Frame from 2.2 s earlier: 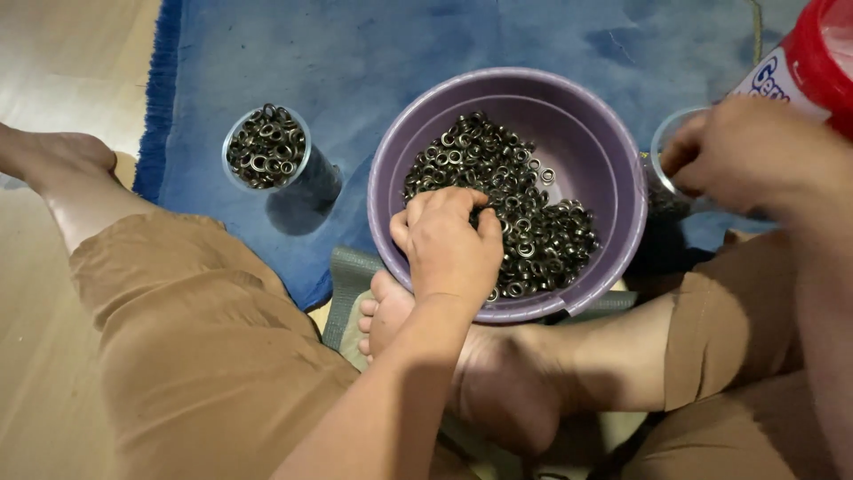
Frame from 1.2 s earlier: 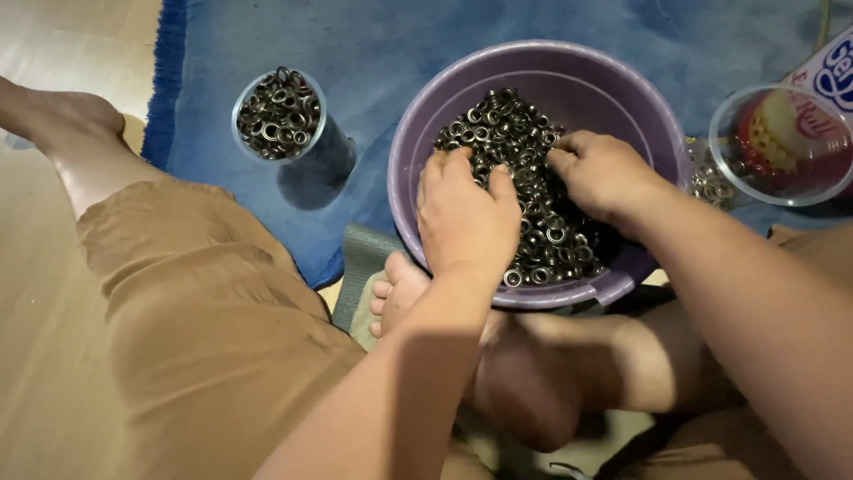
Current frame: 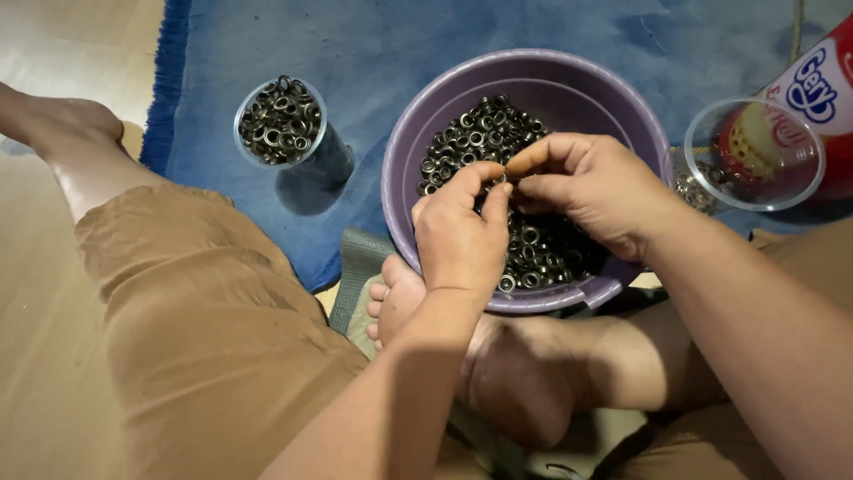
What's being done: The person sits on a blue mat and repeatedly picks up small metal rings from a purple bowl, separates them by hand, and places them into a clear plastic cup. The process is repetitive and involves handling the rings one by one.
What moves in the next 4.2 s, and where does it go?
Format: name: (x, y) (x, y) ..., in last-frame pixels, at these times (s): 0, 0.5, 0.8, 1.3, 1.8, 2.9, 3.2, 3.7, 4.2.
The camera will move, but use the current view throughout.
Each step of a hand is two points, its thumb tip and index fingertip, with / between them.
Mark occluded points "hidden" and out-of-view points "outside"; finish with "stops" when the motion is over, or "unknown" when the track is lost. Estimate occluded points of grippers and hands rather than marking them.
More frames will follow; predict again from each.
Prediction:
small metal ring: (505, 175) (513, 176) (515, 181) (523, 185) (529, 180) (542, 175) (544, 171) (505, 175) hidden
left hand: (503, 189)/(501, 168) (520, 195)/(506, 163) (521, 197)/(517, 176) (524, 201)/(521, 174) (507, 184)/(505, 182) (493, 190)/(499, 171) (494, 188)/(501, 173) (495, 186)/(500, 169) (511, 201)/(485, 171)
right hand: (517, 184)/(509, 166) (522, 179)/(517, 162) (519, 174)/(516, 150) (519, 173)/(526, 150) (514, 195)/(518, 143) (540, 164)/(521, 143) (539, 165)/(542, 131) (519, 191)/(502, 165) (707, 102)/(701, 109)

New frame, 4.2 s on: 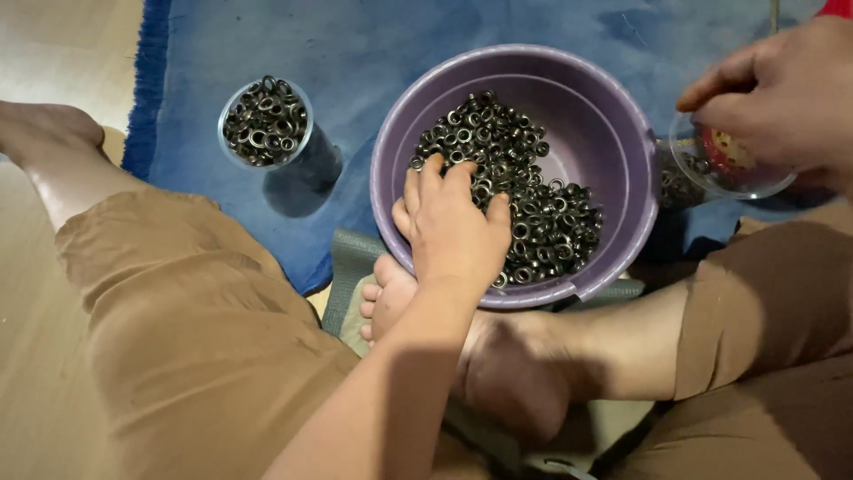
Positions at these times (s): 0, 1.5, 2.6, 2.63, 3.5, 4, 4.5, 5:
small metal ring: hidden hidden hidden hidden (536, 180) (526, 180) (525, 185) (519, 195)
left hand: (500, 199)/(473, 169) (466, 169)/(470, 151) (508, 193)/(486, 174) (508, 193)/(486, 174) (536, 188)/(537, 168) (526, 188)/(525, 174) (518, 180)/(514, 168) (517, 186)/(499, 164)
right hand: (689, 96)/(684, 103) (515, 215)/(483, 194) (486, 117)/(495, 113) (487, 115)/(495, 112) (545, 178)/(556, 186) (526, 181)/(536, 184) (528, 196)/(531, 190) (523, 208)/(522, 184)

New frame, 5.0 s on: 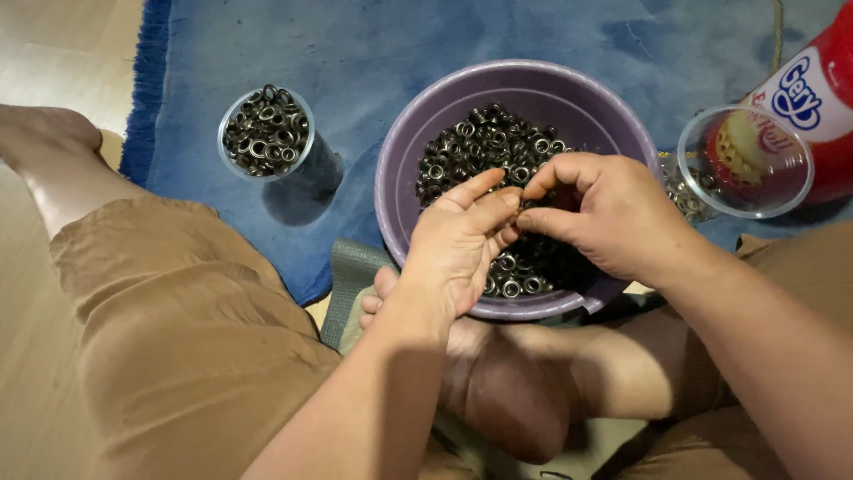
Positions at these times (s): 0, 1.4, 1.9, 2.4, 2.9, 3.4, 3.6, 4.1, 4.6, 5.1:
small metal ring: hidden hidden hidden hidden hidden hidden (553, 163) (570, 158) hidden hidden
left hand: (519, 199)/(500, 175) (512, 155)/(517, 147) (533, 211)/(540, 194) (539, 215)/(555, 205) (603, 198)/(592, 194) (538, 191)/(554, 197) (544, 166)/(556, 162) (565, 163)/(548, 129) (557, 170)/(561, 157) (605, 200)/(597, 203)
right hand: (525, 222)/(524, 197) (661, 125)/(657, 122) (643, 165)/(636, 160) (733, 124)/(715, 127) (707, 127)/(708, 127) (714, 91)/(719, 92) (684, 92)/(683, 91) (589, 161)/(577, 143) (629, 129)/(621, 117) (704, 126)/(698, 123)

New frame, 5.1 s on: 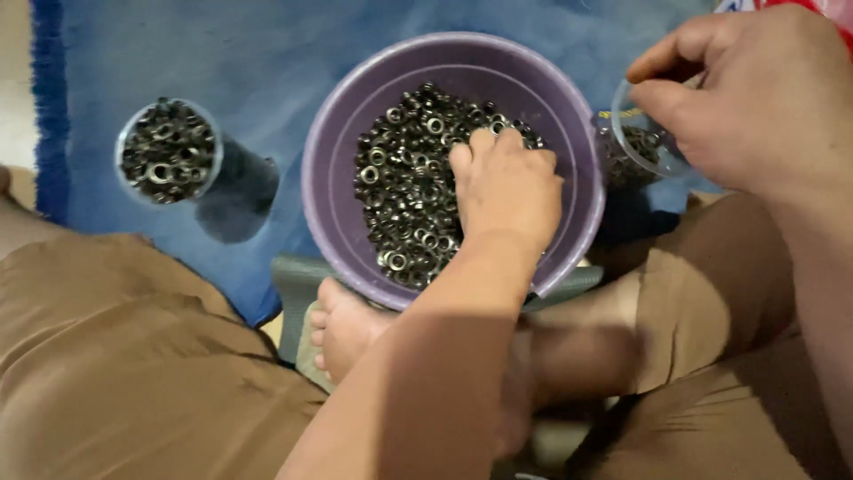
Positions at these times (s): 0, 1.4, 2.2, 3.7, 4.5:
left hand: (552, 176)/(546, 179) (458, 188)/(457, 168) (451, 206)/(418, 183) (437, 197)/(432, 175) (438, 184)/(437, 173)
right hand: (639, 86)/(633, 82) (641, 87)/(643, 72) (525, 147)/(513, 150) (439, 194)/(439, 167) (461, 165)/(452, 140)

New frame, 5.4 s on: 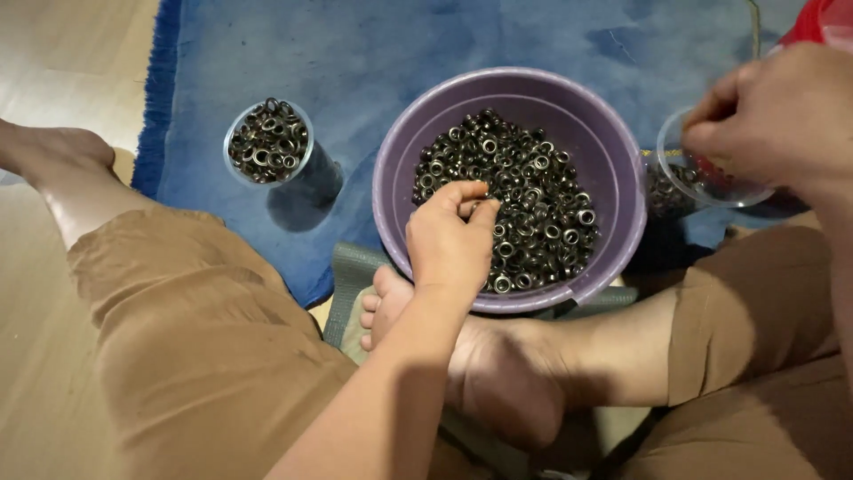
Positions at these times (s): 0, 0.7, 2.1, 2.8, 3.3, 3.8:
small metal ring: hidden hidden hidden hidden (485, 198) (487, 177)
handful of metal rings: hidden hidden hidden (565, 166) (542, 169) (542, 158)
left hand: (490, 202)/(489, 191) (481, 201)/(443, 191) (502, 183)/(501, 169) (483, 197)/(436, 196) (467, 201)/(460, 200) (492, 180)/(487, 171)
right hand: (693, 137)/(701, 134) (502, 278)/(485, 251) (537, 173)/(526, 156) (528, 180)/(565, 149) (515, 179)/(531, 150) (537, 154)/(535, 124)

